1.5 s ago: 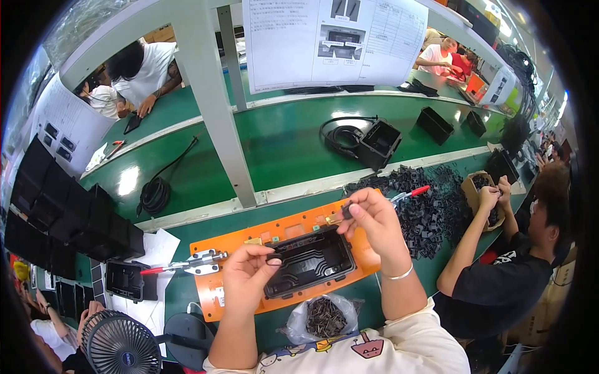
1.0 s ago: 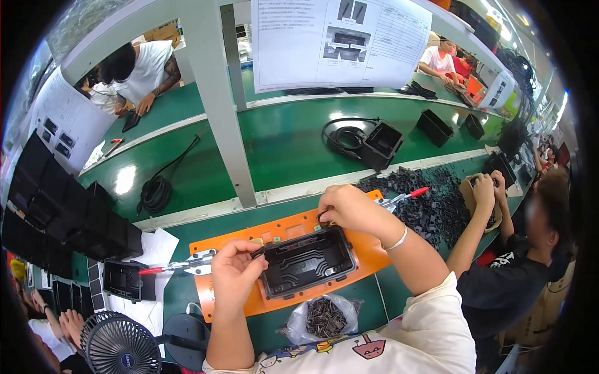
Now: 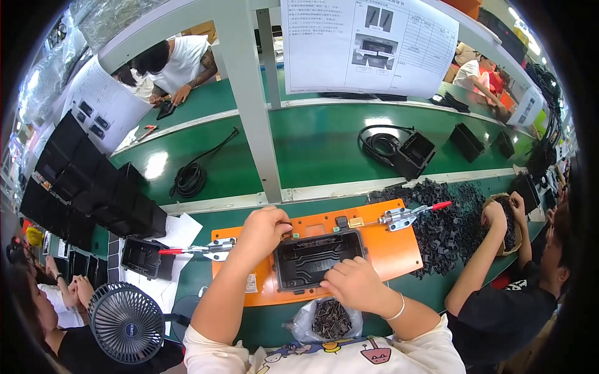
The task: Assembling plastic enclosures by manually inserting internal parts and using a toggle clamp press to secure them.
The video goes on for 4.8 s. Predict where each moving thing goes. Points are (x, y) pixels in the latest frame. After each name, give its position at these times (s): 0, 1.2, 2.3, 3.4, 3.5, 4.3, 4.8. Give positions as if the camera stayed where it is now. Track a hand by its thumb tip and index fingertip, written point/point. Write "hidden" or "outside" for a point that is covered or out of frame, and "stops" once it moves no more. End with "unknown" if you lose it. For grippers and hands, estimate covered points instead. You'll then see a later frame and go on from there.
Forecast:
left hand: (287, 226)/(284, 222) (327, 324)/(331, 319) (268, 246)/(266, 244) (266, 246)/(270, 242) (265, 246)/(269, 242) (151, 243)/(159, 241) (135, 223)/(154, 230)
right hand: (325, 285)/(332, 282) (345, 305)/(349, 298) (357, 228)/(358, 223) (349, 241)/(350, 222) (342, 240)/(342, 222) (291, 235)/(293, 224) (290, 235)/(292, 227)

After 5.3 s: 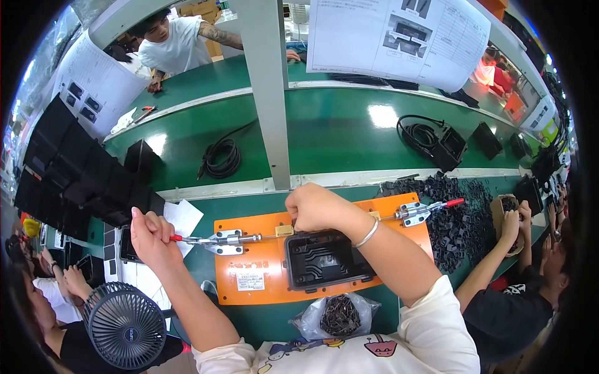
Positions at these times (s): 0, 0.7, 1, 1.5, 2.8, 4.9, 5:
red-handled toggle clamp: (195, 240) (193, 242) (192, 241) (192, 241) (235, 239) (190, 240) (191, 240)
left hand: (130, 210)/(150, 230) (127, 215)/(145, 232) (127, 215)/(144, 232) (127, 214)/(145, 232) (208, 204)/(211, 225) (140, 226)/(138, 227) (137, 233)/(132, 234)
right hand: (302, 218)/(299, 220) (296, 226)/(301, 217) (298, 229)/(301, 221) (301, 219)/(301, 220) (300, 241)/(304, 218) (322, 193)/(329, 191) (332, 184)/(338, 182)

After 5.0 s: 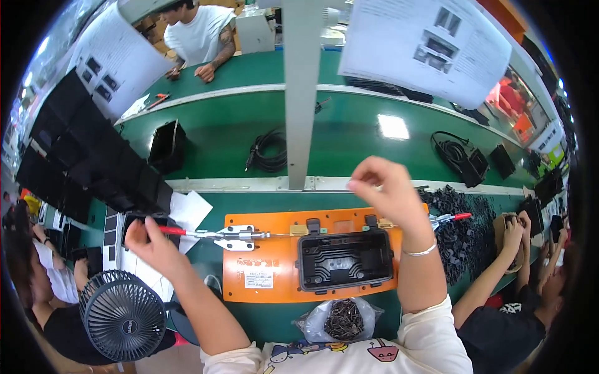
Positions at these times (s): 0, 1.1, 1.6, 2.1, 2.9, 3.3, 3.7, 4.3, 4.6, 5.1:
black plastic enclosure: (344, 259) (344, 259) (344, 259) (338, 254) (338, 250) (330, 262) (326, 265) (345, 247) (403, 141) (394, 134)
red-handled toggle clamp: (446, 219) (441, 218) (431, 221) (441, 216) stops
small black plastic latch: (371, 221) (371, 221) (371, 221) (368, 217) (359, 218) (380, 216) (379, 223) hidden hidden hidden
small black plastic latch: (313, 225) (313, 225) (312, 224) (312, 223) (337, 219) hidden hidden hidden hidden hidden
left hand: (146, 219)/(141, 220) (367, 235)/(359, 212) (357, 236)/(348, 214) (304, 259)/(284, 249) (301, 245)/(291, 236) (289, 258)/(283, 248) (289, 261)/(282, 251) (302, 252)/(290, 240) (192, 229)/(176, 224) (175, 237)/(157, 225)
right hand: (352, 187)/(358, 185) (448, 183)/(434, 178) (451, 192)/(451, 174) (379, 255)/(393, 246) (392, 278)/(403, 271) (391, 271)/(399, 228) (393, 269)/(400, 236) (403, 241)/(402, 205) (433, 152)/(432, 143) (412, 149)/(420, 142)

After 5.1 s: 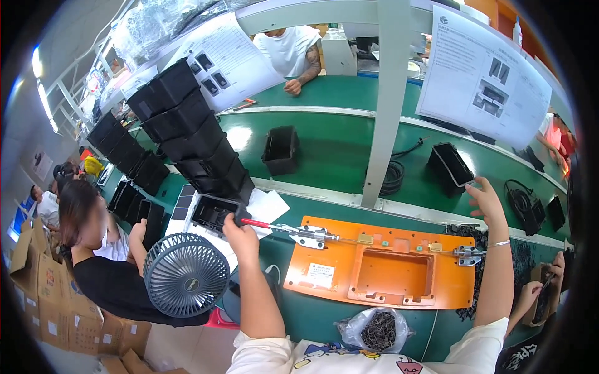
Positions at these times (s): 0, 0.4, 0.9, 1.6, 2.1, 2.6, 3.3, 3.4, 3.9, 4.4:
black plastic enclosure: (217, 215) (206, 201) (387, 223) (389, 270) (396, 270) stops
small black plastic latch: hidden hidden hidden hidden hidden hidden hidden hidden (484, 279) (422, 280)
left hand: (243, 227)/(229, 213) (244, 209)/(222, 201) (416, 308)/(424, 268) (358, 274)/(372, 247) (369, 255)/(377, 243) (367, 253)/(379, 246) (352, 255)/(357, 252) (351, 255)/(356, 251) (360, 259)/(366, 255) (394, 278)/(399, 270)
right hand: (467, 186)/(475, 181) (463, 203)/(468, 187) (422, 250)/(435, 212) (428, 286)/(441, 262) (412, 307)/(424, 293) (405, 310)/(418, 290) (474, 279)/(478, 277) (478, 278)/(482, 275) (492, 276)/(488, 273) (432, 274)/(421, 268)

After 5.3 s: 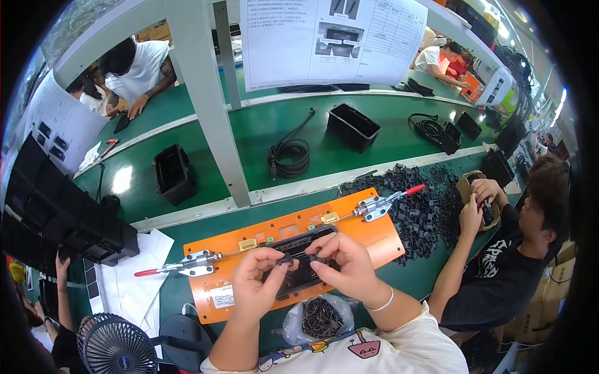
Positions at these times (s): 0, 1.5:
small black plastic latch: (313, 259) (317, 221)
left hand: (285, 268)/(279, 256) (302, 273)/(303, 266)
right hand: (312, 266)/(319, 257) (312, 216)/(311, 210)

